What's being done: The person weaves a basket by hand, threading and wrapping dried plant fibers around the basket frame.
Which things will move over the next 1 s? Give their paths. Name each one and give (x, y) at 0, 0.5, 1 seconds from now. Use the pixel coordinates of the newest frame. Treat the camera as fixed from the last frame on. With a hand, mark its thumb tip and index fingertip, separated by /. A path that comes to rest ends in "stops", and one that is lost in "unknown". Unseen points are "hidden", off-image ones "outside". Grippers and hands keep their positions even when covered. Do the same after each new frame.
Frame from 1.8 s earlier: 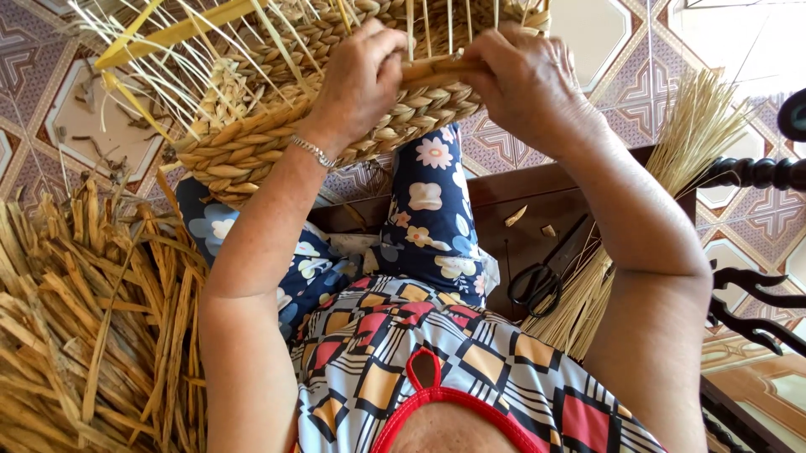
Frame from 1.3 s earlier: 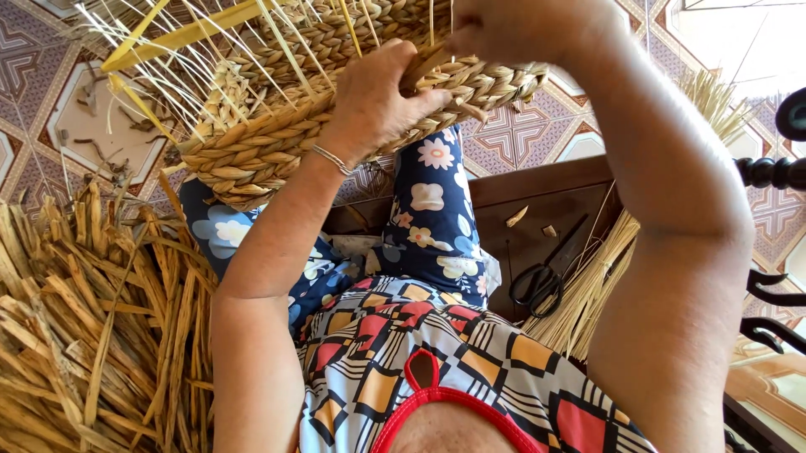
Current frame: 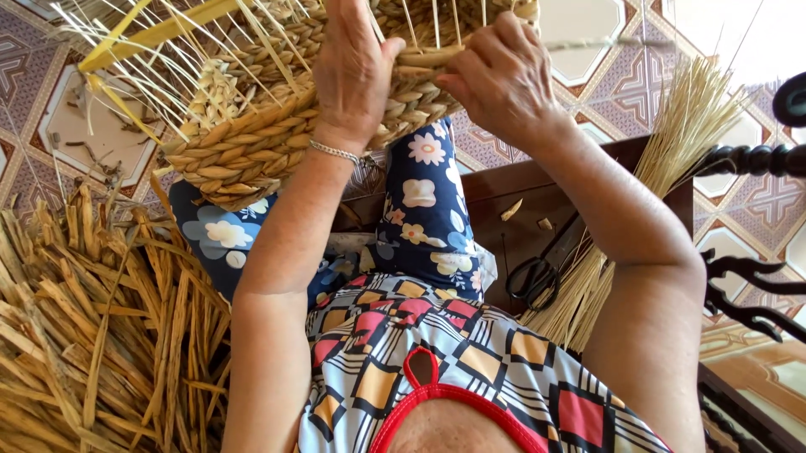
dried plant fiber strand: (479, 53) (531, 52) (479, 88)
left hand: (398, 20)/outside (394, 42)/(409, 35) (446, 81)/(421, 64)
right hand: (438, 76)/(464, 65) (438, 72)/(448, 77) (427, 39)/(442, 42)

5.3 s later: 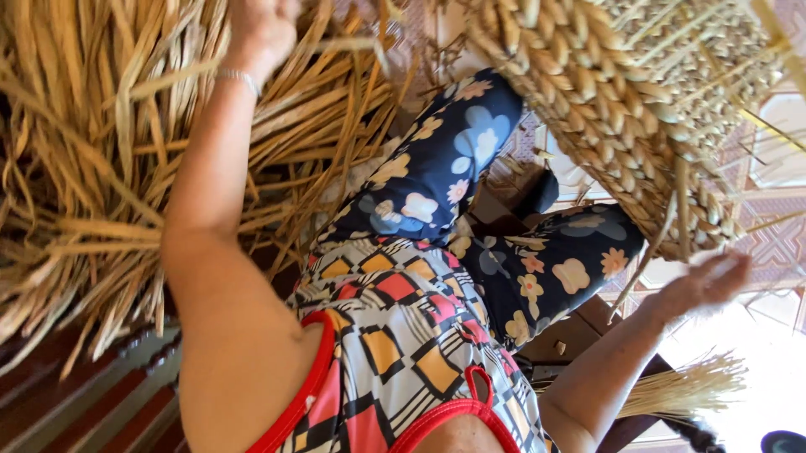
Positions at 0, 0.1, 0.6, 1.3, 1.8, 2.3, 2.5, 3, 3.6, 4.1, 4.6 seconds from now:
woven rectangular basket: (630, 107) (630, 107) (630, 107) (634, 86) (638, 98) (625, 92) (627, 97) (635, 96) (640, 96) (622, 92) (608, 89)
dried plant fiber strand: (645, 258) (645, 258) (645, 258) (682, 251) (733, 284) (714, 306) (712, 321) (665, 279) (684, 276) (679, 284) (752, 263)
dried plant fiber strand: (309, 47) (418, 14) (777, 256) (765, 180) (724, 163) (725, 194) (715, 193) (729, 188) (802, 281) (773, 238) (744, 238)
left hand: (312, 4)/(308, 13) (401, 25)/(393, 32) (685, 155)/(694, 140) (720, 155)/(714, 152) (721, 160)/(710, 159) (721, 134)/(744, 137) (715, 157)/(718, 167) (691, 215)/(704, 189) (728, 172)/(733, 176) (735, 166)/outside (741, 135)/(744, 139)
right hand: (724, 255)/(751, 252) (776, 284)/(799, 282) outside (804, 207)/(798, 216) (720, 166)/(739, 185) (665, 216)/(707, 220) (697, 219)/(698, 218) (757, 191)/(757, 198) (734, 177)/(745, 202) (762, 227)/(783, 236) (748, 262)/(747, 265)

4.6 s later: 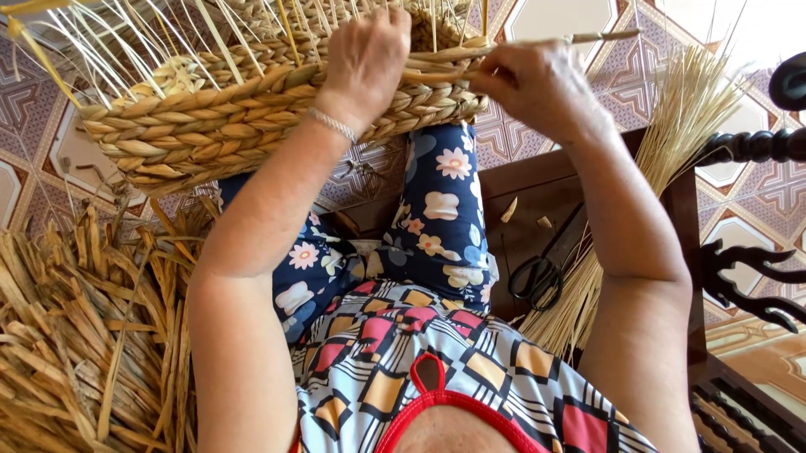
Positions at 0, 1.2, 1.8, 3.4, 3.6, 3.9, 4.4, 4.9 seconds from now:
dried plant fiber strand: (472, 78) (498, 77) (476, 76) hidden hidden hidden hidden hidden
dried plant fiber strand: (479, 50) (434, 34) (444, 44) (543, 22) (465, 87) (473, 92) (474, 91) (443, 75)
left hand: (376, 16)/(383, 13) (400, 61)/(396, 73) (410, 69)/(401, 48) (422, 64)/(430, 54) (422, 53)/(427, 49) (417, 51)/(412, 45) (431, 41)/(425, 38) (417, 64)/(409, 67)
right hand: (474, 77)/(483, 75) (457, 4)/(459, 12) (454, 34)/(469, 34) (441, 27)/(450, 23) (456, 12)/(465, 23) (470, 49)/(486, 53) (471, 53)/(487, 51) (429, 52)/(467, 33)

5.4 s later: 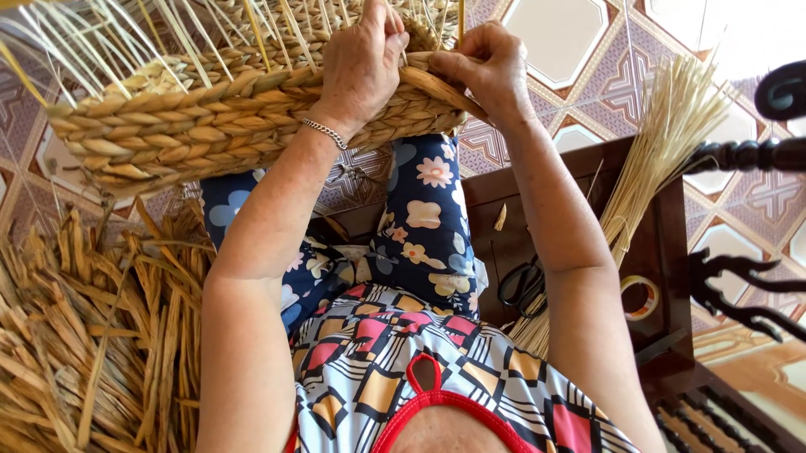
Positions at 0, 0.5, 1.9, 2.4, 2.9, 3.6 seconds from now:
woven rectangular basket: (258, 91) (240, 104) (324, 114) (257, 139) stops
dried plant fiber strand: (441, 91) (433, 117) (449, 115) (438, 124) (424, 138) (424, 138)
long dried plant fiber strand: hidden hidden hidden (136, 217) (393, 126) (546, 165)
left hand: (407, 28)/(396, 8) (402, 57)/(394, 43) unknown
right hand: (436, 57)/(461, 59) (444, 92)/(470, 100) (458, 87)/(466, 87) (377, 127)/(357, 99) (576, 77)/(562, 99) (452, 158)/(458, 153)

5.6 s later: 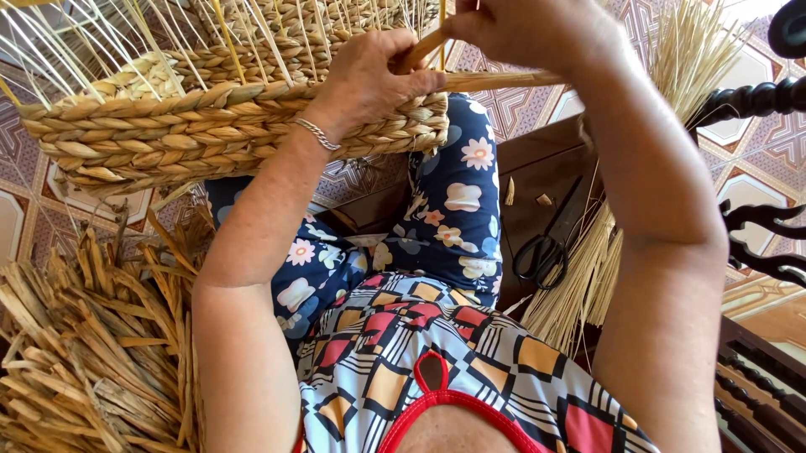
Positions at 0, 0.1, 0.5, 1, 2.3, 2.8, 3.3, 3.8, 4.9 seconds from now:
woven rectangular basket: (239, 98) (240, 98) (242, 95) (241, 93) (174, 103) (208, 87) (217, 80) (220, 76) (290, 61)
long dried plant fiber strand: (491, 81) (505, 86) (469, 83) (445, 96) (408, 75) (421, 69) (429, 88) (445, 87) (204, 205)
left hand: (435, 78)/(410, 76) (436, 79)/(412, 80) (419, 64)/(408, 62) (405, 44)/(392, 34) (367, 23)/(349, 17) (414, 7)/(390, 23) (417, 25)/(402, 52) (408, 24)/(391, 51) (109, 66)/(123, 85)

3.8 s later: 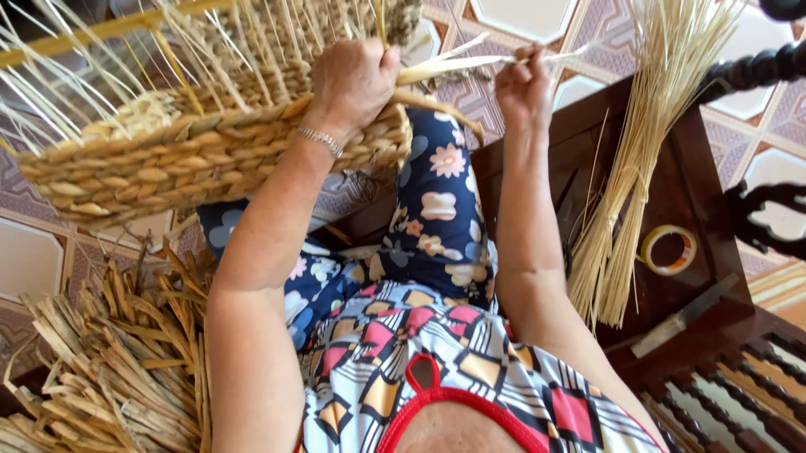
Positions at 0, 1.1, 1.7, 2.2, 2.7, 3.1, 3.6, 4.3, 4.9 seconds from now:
woven rectangular basket: (220, 120) (276, 105) (304, 126) (291, 130) stops
long dried plant fiber strand: (435, 104) (213, 246) (268, 215) (224, 148) (256, 155) (240, 161) (265, 156) (266, 165) (256, 170)
left hand: (393, 48)/(379, 76) (117, 130)/(132, 143) (192, 128)/(198, 145) (201, 136)/(211, 161) (214, 148)/(193, 141) (257, 171)/(248, 155) (244, 171)/(233, 161) (220, 140)/(192, 119) (264, 182)/(263, 152)
right hand: (542, 46)/(532, 49) (394, 94)/(425, 52) (329, 203)/(336, 194) (254, 124)/(267, 134) (290, 136)/(311, 137) (252, 137)/(259, 145) (304, 129)/(322, 130) (279, 159)/(289, 143) (266, 158)/(271, 151)

